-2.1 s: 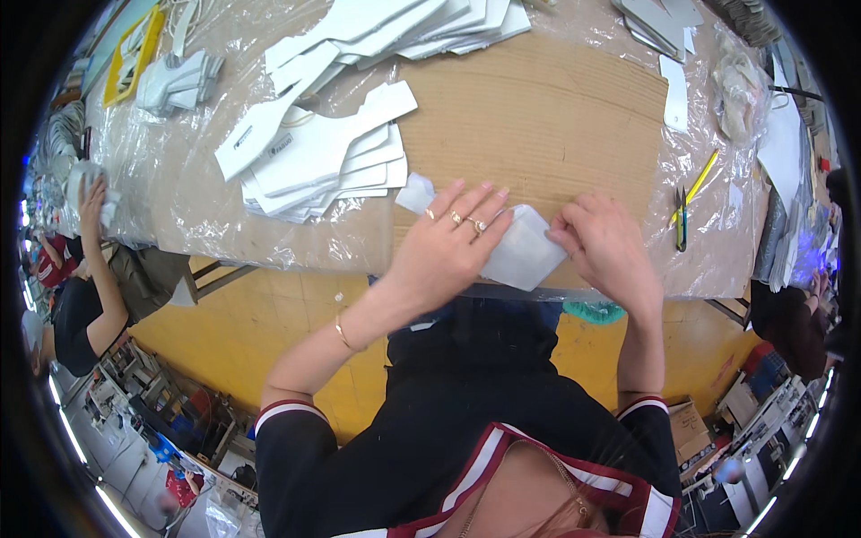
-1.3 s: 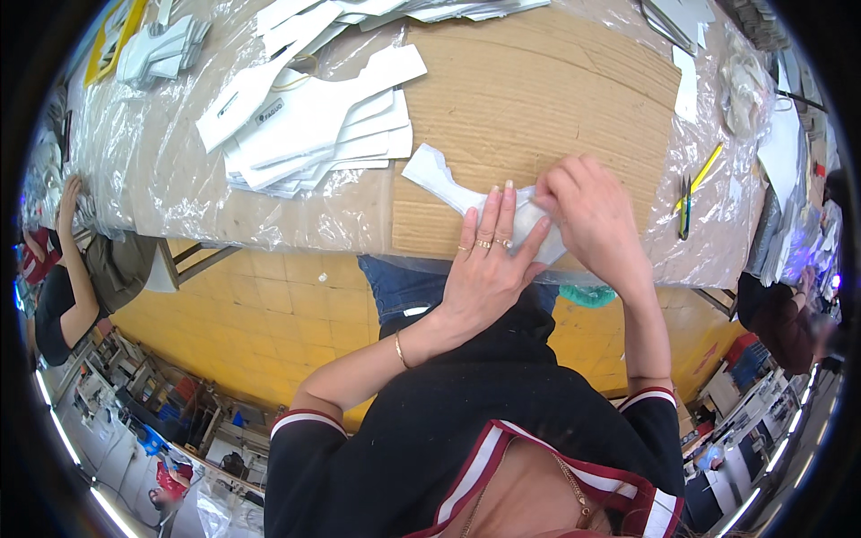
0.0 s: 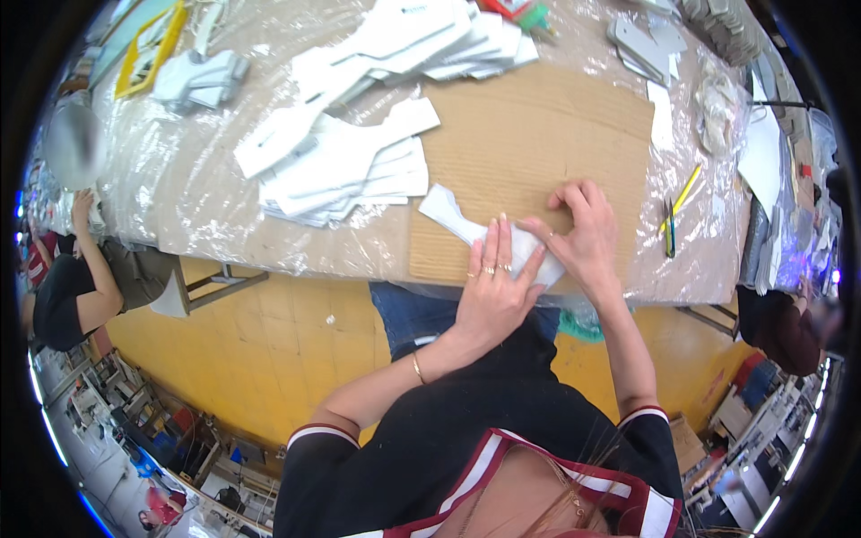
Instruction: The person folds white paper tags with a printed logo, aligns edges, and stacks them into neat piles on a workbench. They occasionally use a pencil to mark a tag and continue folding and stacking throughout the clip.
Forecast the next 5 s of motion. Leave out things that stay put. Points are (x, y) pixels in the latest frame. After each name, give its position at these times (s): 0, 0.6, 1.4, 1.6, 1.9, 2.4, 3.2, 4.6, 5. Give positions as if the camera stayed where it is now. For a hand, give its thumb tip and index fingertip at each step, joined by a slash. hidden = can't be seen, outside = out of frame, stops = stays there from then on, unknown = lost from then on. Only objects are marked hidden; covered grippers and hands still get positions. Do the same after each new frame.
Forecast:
white logo tag with narrow tail: (511, 247) (506, 248) (358, 104) (344, 123) (365, 136) (378, 172) (350, 193) (541, 221) (535, 221)
white logo tag with narrow tail: (276, 137) (276, 137) (304, 121) (295, 127) (234, 143) (303, 154) (312, 153) stops
left hand: (537, 287)/(542, 245) (514, 281)/(527, 244) (275, 140)/(248, 142) (277, 144)/(256, 140) (214, 175)/(190, 174) (275, 172)/(250, 154) (332, 205)/(310, 149) (477, 253)/(488, 228) (465, 254)/(476, 237)
right hand: (533, 217)/(560, 204) (572, 194)/(575, 196) (381, 94)/(402, 92) (362, 103)/(382, 100) (385, 117)/(380, 111) (404, 143)/(388, 116) (377, 173)/(363, 136) (512, 269)/(514, 247) (509, 268)/(508, 244)

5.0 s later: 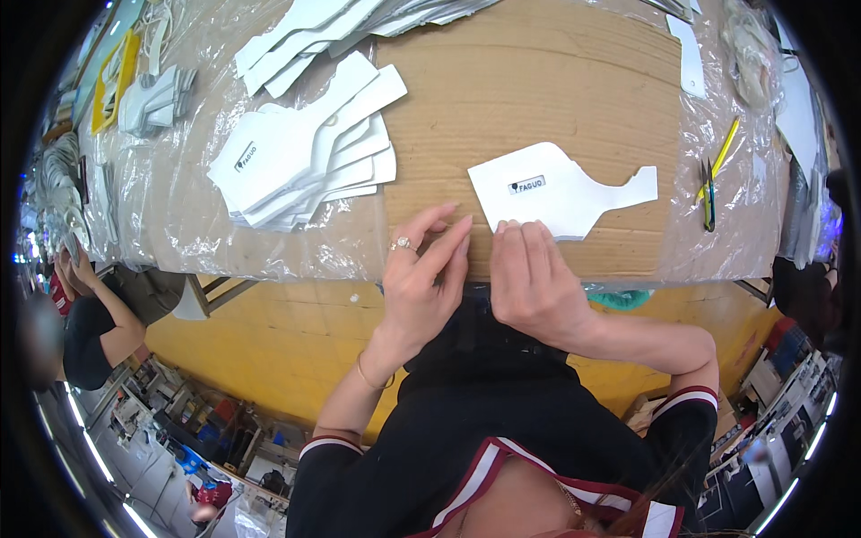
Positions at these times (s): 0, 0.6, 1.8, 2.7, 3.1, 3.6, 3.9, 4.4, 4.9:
left hand: (460, 240)/(470, 221) (513, 246)/(509, 227) (483, 238)/(492, 216) (486, 242)/(499, 218) (481, 249)/(492, 230) (478, 255)/(490, 228) (476, 255)/(490, 230) (497, 216)/(515, 169) (498, 210)/(511, 164)
right hand: (515, 252)/(510, 226) (535, 241)/(535, 228) (515, 243)/(533, 214) (531, 236)/(529, 218) (524, 240)/(521, 219) (523, 246)/(514, 210) (518, 245)/(514, 208) (506, 255)/(514, 218) (530, 234)/(565, 175)

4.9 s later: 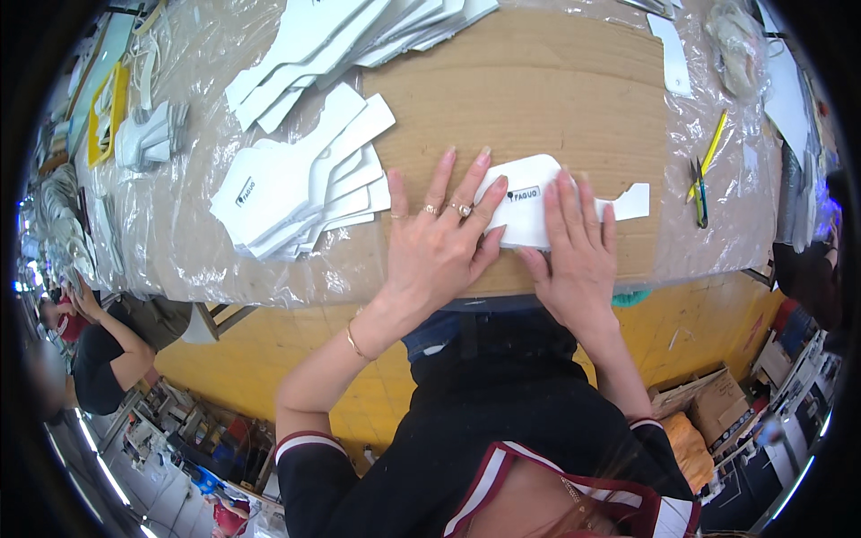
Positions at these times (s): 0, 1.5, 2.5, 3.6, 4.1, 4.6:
white logo tag with narrow tail: (538, 199) (547, 219) (540, 265) (532, 246) (498, 200) (479, 202)
small dark thread snips: (700, 194) (710, 212) (576, 243) (684, 153) stops
left hand: (492, 226)/(502, 181) (521, 190)/(505, 171) (534, 213)/(527, 182) (519, 204)/(509, 178) (464, 179)/(462, 166) (442, 178)/(444, 154)
right hand: (525, 247)/(556, 186) (695, 195)/(702, 187) (555, 245)/(542, 206) (671, 144)/(679, 115) (529, 162)/(533, 133) (473, 162)/(484, 156)

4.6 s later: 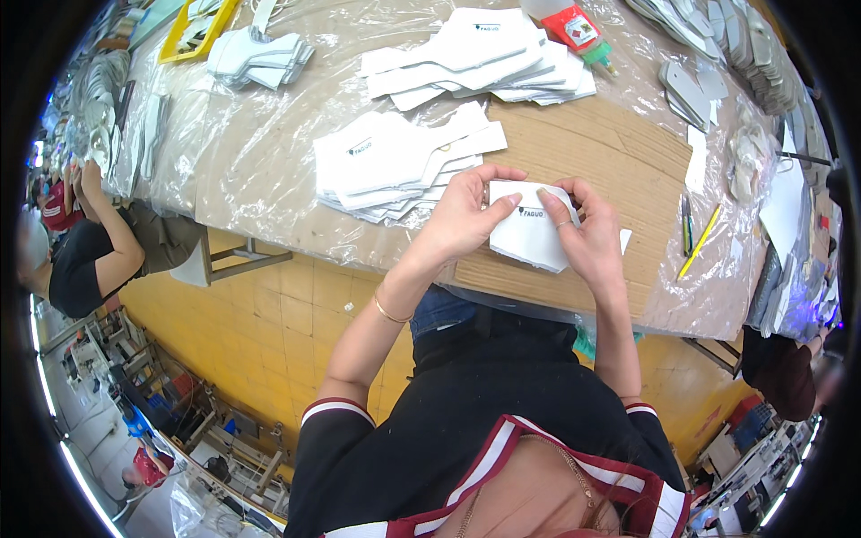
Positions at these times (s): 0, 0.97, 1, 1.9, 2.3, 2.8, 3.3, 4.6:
left hand: (519, 200)/(522, 183) (520, 195)/(516, 183) (519, 198)/(517, 184) (475, 240)/(478, 233) (511, 256)/(515, 254) (506, 256)/(510, 258) (504, 242)/(500, 239) (488, 272)/(495, 253)
right hand: (545, 195)/(551, 194) (656, 208)/(667, 199) (644, 215)/(655, 205) (516, 257)/(512, 236) (528, 258)/(531, 248) (536, 259)/(541, 249) (528, 268)/(538, 256) (510, 273)/(515, 255)

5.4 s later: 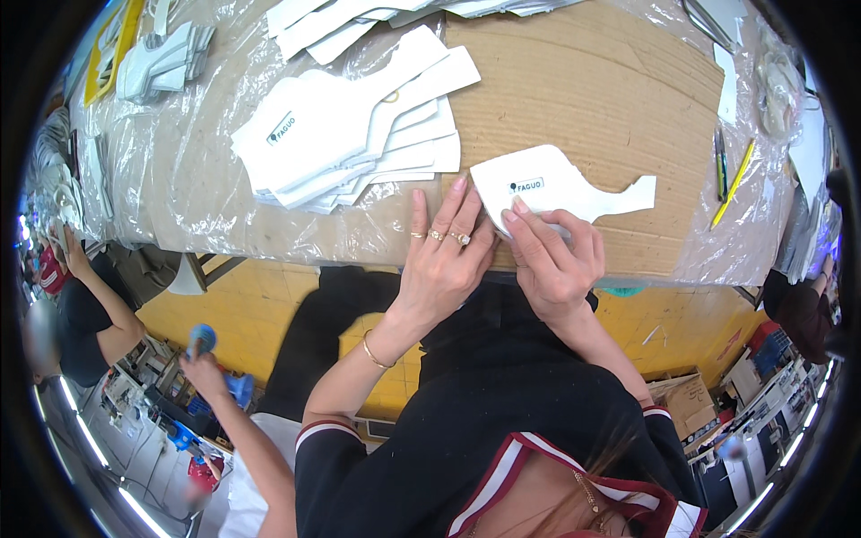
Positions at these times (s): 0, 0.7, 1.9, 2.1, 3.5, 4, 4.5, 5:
white logo tag with narrow tail: (541, 188) (542, 189) (544, 184) (544, 183) (351, 100) (335, 160) (342, 153) (350, 165)
stack of white logo tags: (344, 140) (344, 140) (344, 140) (344, 140) (350, 118) (336, 146) (336, 142) (343, 146)
left hand: (486, 240)/(487, 219) (476, 242)/(480, 223) (498, 213)/(499, 168) (498, 214)/(499, 170) (322, 118)/(277, 109) (321, 175)/(265, 139) (322, 175)/(267, 138) (327, 173)/(275, 140)
right hand: (522, 238)/(511, 212) (515, 239)/(510, 211) (532, 227)/(549, 184) (520, 234)/(533, 190) (388, 89)/(403, 79) (430, 115)/(438, 102) (421, 111)/(429, 102) (583, 88)/(593, 79)

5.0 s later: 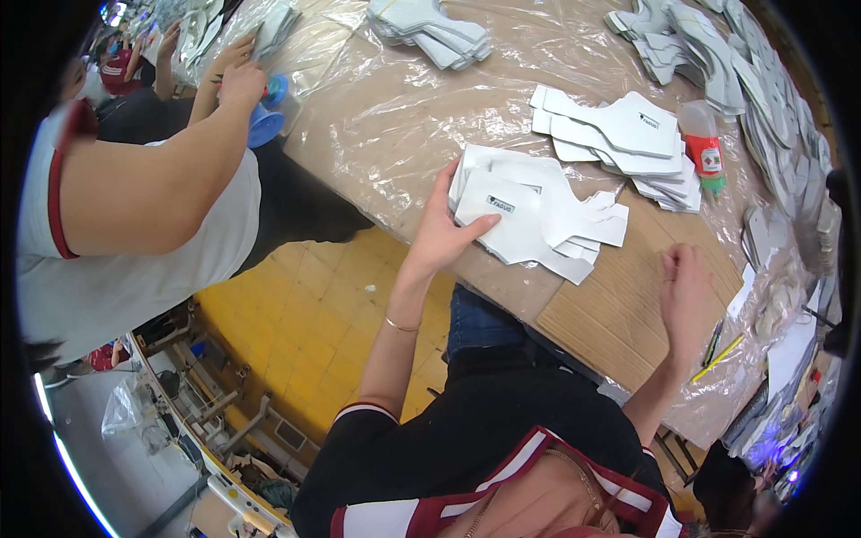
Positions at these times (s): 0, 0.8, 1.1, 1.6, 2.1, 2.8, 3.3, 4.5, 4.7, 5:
stack of white logo tags: (522, 208) (569, 277) (611, 288) (641, 297) (646, 291) (646, 291) (646, 291) (638, 288) (632, 289) (655, 295)
stack of white logo tags: (630, 145) (630, 145) (630, 145) (630, 145) (634, 154) (645, 195) (633, 194) (532, 154) (548, 242) (571, 277)
left hand: (500, 217)/(463, 161) (549, 308)/(532, 232) (595, 314)/(589, 261) (638, 128)/(609, 82) (643, 173)/(638, 112) (626, 225)/(665, 171) (635, 229)/(662, 175) (556, 129)/(543, 116) (542, 191)/(553, 192) (554, 237)/(567, 237)
right hand: (662, 261)/(669, 258) (586, 303)/(614, 259) (610, 310)/(639, 269) (636, 300)/(662, 264) (687, 178)/(689, 171) (657, 234)/(687, 188) (680, 199)/(674, 189) (636, 312)/(675, 255) (626, 309)/(665, 267) (646, 299)/(673, 284)

